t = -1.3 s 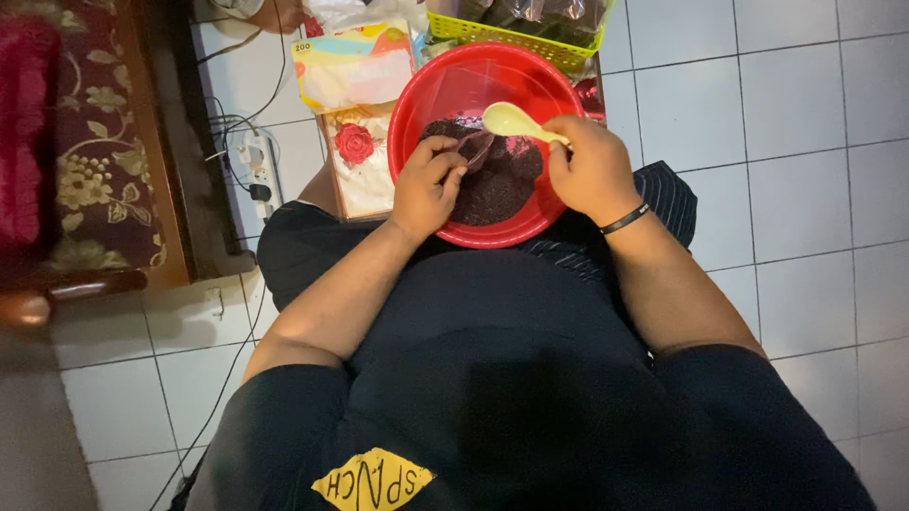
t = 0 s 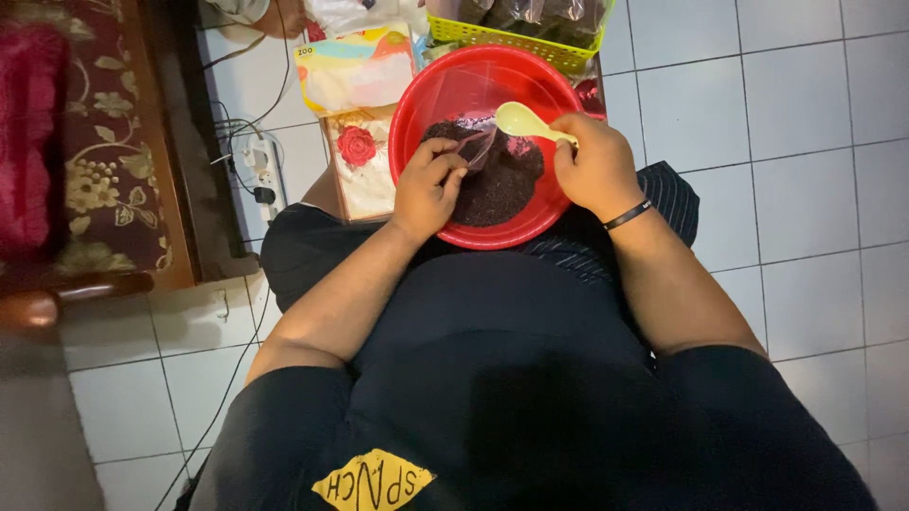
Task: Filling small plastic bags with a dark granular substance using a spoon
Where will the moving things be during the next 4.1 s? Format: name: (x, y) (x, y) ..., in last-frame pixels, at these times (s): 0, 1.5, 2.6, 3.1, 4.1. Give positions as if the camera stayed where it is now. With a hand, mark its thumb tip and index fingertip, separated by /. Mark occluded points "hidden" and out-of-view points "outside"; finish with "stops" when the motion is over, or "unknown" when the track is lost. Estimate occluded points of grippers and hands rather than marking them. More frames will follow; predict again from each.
pale yellow plastic spoon: (530, 124) (522, 156) (529, 139) (498, 189) (500, 155)
left hand: (463, 166)/(463, 164) (465, 165)/(465, 165) (465, 165)/(464, 166) (462, 165)/(461, 164) (455, 137)/(453, 140)
right hand: (561, 142)/(553, 123) (541, 169)/(537, 155) (555, 151)/(549, 137) (524, 188)/(517, 183) (526, 167)/(519, 157)

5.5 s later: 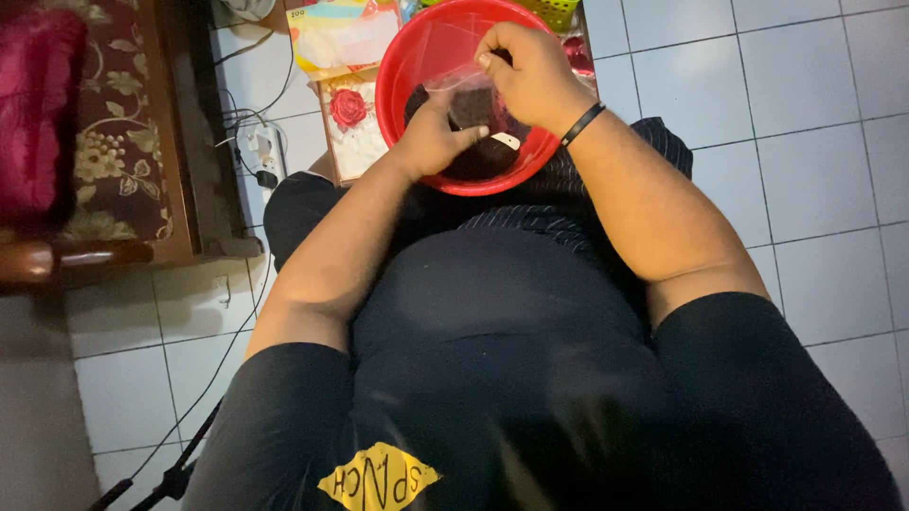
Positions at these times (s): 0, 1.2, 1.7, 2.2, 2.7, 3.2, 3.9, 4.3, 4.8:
pale yellow plastic spoon: (504, 139) (504, 139) (504, 139) (504, 139) (504, 139) (486, 134) (489, 130) (515, 83) (513, 70)
small clear plastic bag with dark granules: (469, 99) (455, 117) (450, 116) (456, 104) (457, 96) (451, 103) (448, 111) (449, 103) (450, 103)
left hand: (489, 130)/(479, 84) (457, 145)/(453, 106) (468, 141)/(463, 97) (453, 113)/(455, 100) (437, 116)/(441, 111) (446, 122)/(442, 115) (431, 123)/(445, 111) stops
right hand: (481, 55)/(481, 63) (471, 118)/(471, 110) (466, 115)/(464, 110) (470, 109)/(470, 106) (491, 107)/(491, 98) (488, 145)/(494, 128) (495, 131)/(501, 126) (523, 89)/(528, 77) (523, 84)/(523, 66)

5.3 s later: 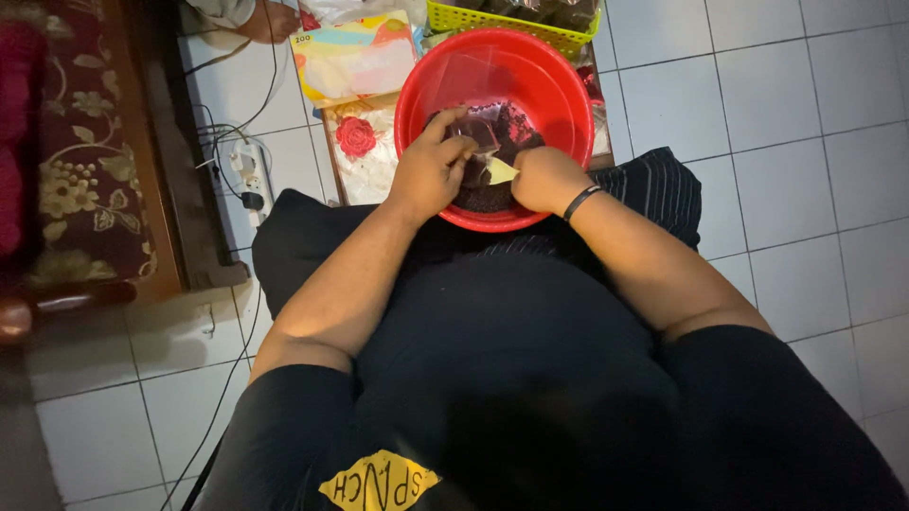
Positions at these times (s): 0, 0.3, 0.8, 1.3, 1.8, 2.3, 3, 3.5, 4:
pale yellow plastic spoon: (501, 172) (530, 123) (522, 140) (506, 176) (519, 115) (504, 166) (529, 110) (505, 176) (524, 111)
right hand: (515, 179)/(518, 172) (547, 137)/(554, 125) (538, 153)/(541, 145) (521, 176)/(526, 177) (544, 135)/(542, 116) (518, 174)/(524, 171) (550, 131)/(551, 112) (520, 179)/(525, 179) (549, 128)/(543, 115)

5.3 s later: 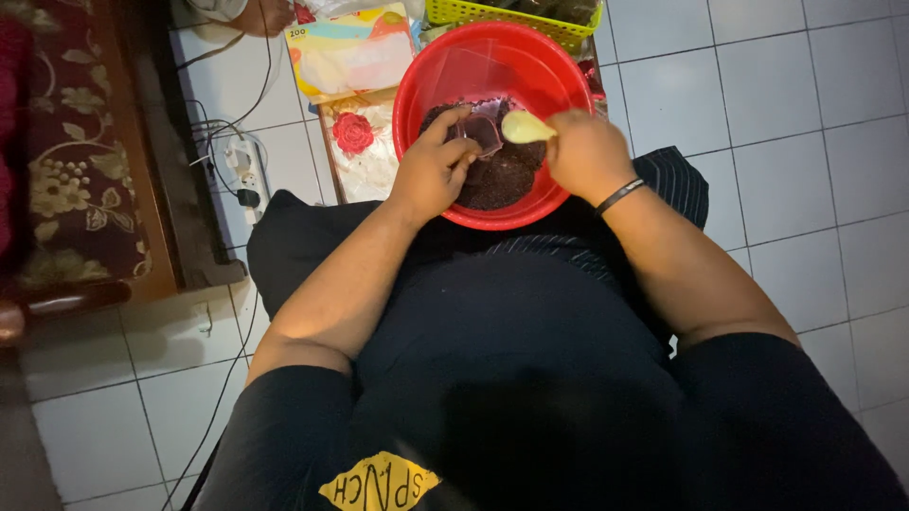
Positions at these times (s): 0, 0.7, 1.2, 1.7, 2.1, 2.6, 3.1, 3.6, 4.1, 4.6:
pale yellow plastic spoon: (531, 129) (534, 139) (538, 125) (528, 177) (542, 112) (531, 135) (512, 167) (526, 98) (511, 172) (536, 107)
small clear plastic bag with dark granules: (480, 138) (477, 138) (478, 137) (480, 137) (480, 137) (473, 136) (462, 132) (483, 133) stops
left hand: (474, 152)/(477, 151) (470, 151)/(476, 149) (470, 152)/(475, 150) (472, 152)/(477, 150) (461, 158)/(474, 153) (461, 146)/(468, 142) (436, 138)/(454, 132) (456, 150)/(473, 147) (470, 151)/(470, 146) (472, 152)/(475, 149)
right hand: (553, 142)/(551, 127) (559, 145)/(558, 135) (558, 138)/(556, 122) (542, 182)/(547, 173) (570, 124)/(564, 109) (553, 147)/(555, 138) (538, 165)/(526, 162) (555, 113)/(550, 99) (533, 179)/(529, 173) (561, 121)/(558, 106)

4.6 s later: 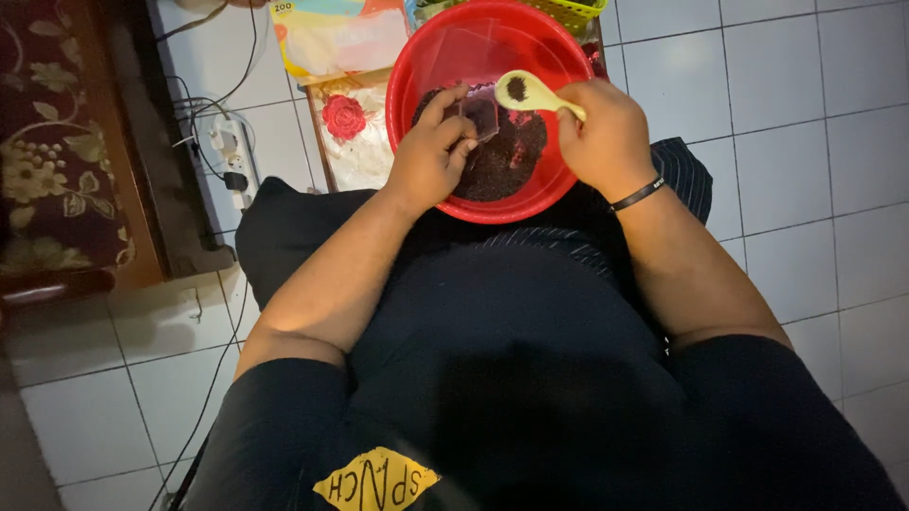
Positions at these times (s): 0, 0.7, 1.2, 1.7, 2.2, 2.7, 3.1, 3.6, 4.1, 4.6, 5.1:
pale yellow plastic spoon: (537, 95) (504, 172) (529, 90) (506, 166) (542, 100) (523, 138) (509, 157) (527, 91) (491, 113) (494, 117) (500, 117)
small clear plastic bag with dark granules: (479, 119) (482, 120) (483, 120) (483, 120) (483, 118) (481, 120) (482, 121) (481, 123) (490, 132) (491, 146) (499, 148)
left hand: (468, 141)/(472, 139) (471, 145)/(474, 142) (471, 144)/(474, 141) (473, 144)/(476, 141) (472, 145)/(476, 143) (473, 146)/(474, 143) (471, 148)/(475, 143) (472, 147)/(476, 142) (478, 147)/(483, 148) (510, 167)/(473, 92) (495, 153)/(489, 142)
right hand: (562, 111)/(560, 94) (525, 170)/(520, 167) (559, 103)/(554, 88) (525, 165)/(522, 163) (574, 107)/(567, 93) (546, 140)/(543, 138) (531, 155)/(526, 154) (561, 104)/(553, 92) (524, 132)/(502, 120) (512, 138)/(512, 134) (518, 141)/(517, 134)

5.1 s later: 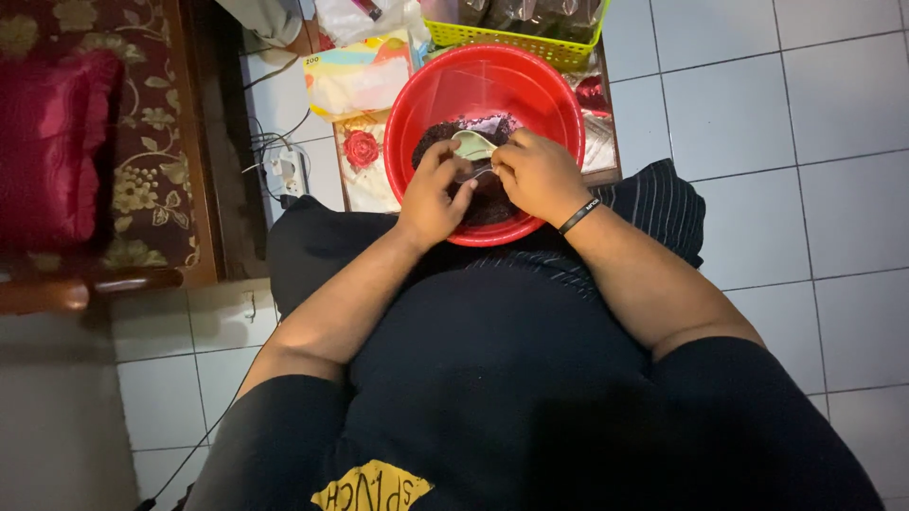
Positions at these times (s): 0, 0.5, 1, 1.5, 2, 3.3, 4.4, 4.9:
pale yellow plastic spoon: (480, 148) (477, 149) (477, 149) (477, 148) (508, 164) (499, 179) (507, 169) (511, 174)
small clear plastic bag with dark granules: (479, 176) (474, 176) (472, 174) (473, 172) (458, 156) stops
left hand: (474, 181)/(467, 171) (454, 171)/(459, 166) (449, 175)/(446, 141) (471, 187)/(463, 166) (445, 165)/(442, 164) (452, 168)/(453, 162) (452, 176)/(452, 171) (451, 178)/(452, 174)
right hand: (498, 170)/(497, 163) (497, 171)/(497, 167) (499, 173)/(497, 169) (496, 174)/(495, 165) (523, 172)/(521, 163) (519, 184)/(516, 177) (527, 177)/(522, 166) (533, 182)/(530, 169)

